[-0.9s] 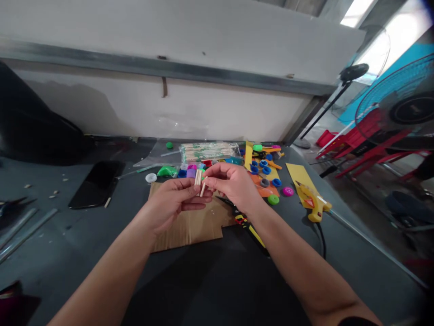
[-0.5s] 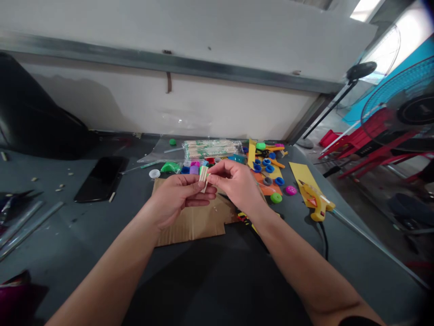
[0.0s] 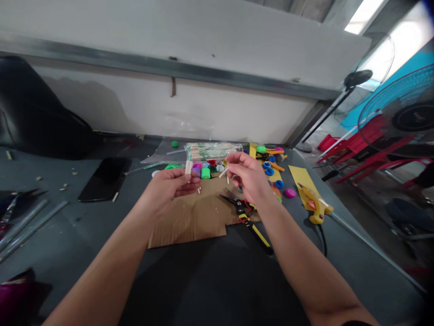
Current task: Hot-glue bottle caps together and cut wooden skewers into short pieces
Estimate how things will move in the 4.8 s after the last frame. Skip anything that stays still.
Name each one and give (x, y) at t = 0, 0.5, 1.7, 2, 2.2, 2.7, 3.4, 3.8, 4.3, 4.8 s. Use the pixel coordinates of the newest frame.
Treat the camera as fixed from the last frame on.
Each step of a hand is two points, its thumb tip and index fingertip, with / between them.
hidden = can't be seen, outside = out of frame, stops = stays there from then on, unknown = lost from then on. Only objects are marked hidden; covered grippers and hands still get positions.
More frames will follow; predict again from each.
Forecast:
small bundle of short wooden skewer pieces: (189, 168) (174, 175) (181, 178) (181, 178) (181, 178) (181, 178) (181, 176) (181, 177) (180, 178) (225, 197)
short wooden skewer piece: hidden hidden (176, 267) (155, 290) (165, 287) (197, 257) (231, 225) stops
short wooden skewer piece: (223, 173) hidden (226, 261) (226, 261) (226, 261) (226, 261) (226, 261) (227, 244) (231, 226) (237, 229)
left hand: (194, 176)/(197, 176) (181, 184)/(180, 184) (187, 185)/(185, 186) (188, 185)/(185, 187) (190, 184)/(185, 187) (189, 185)/(187, 186) (187, 184)/(186, 186) (187, 184)/(186, 186) (187, 183)/(186, 185) (232, 205)/(230, 208)
right hand: (223, 170)/(221, 165) (195, 187)/(198, 182) (207, 240)/(204, 241) (166, 283)/(166, 277) (171, 277)/(169, 273) (181, 286)/(175, 268) (231, 230)/(231, 225) (232, 248)/(233, 247) (234, 227)/(236, 223) (227, 194)/(224, 193)

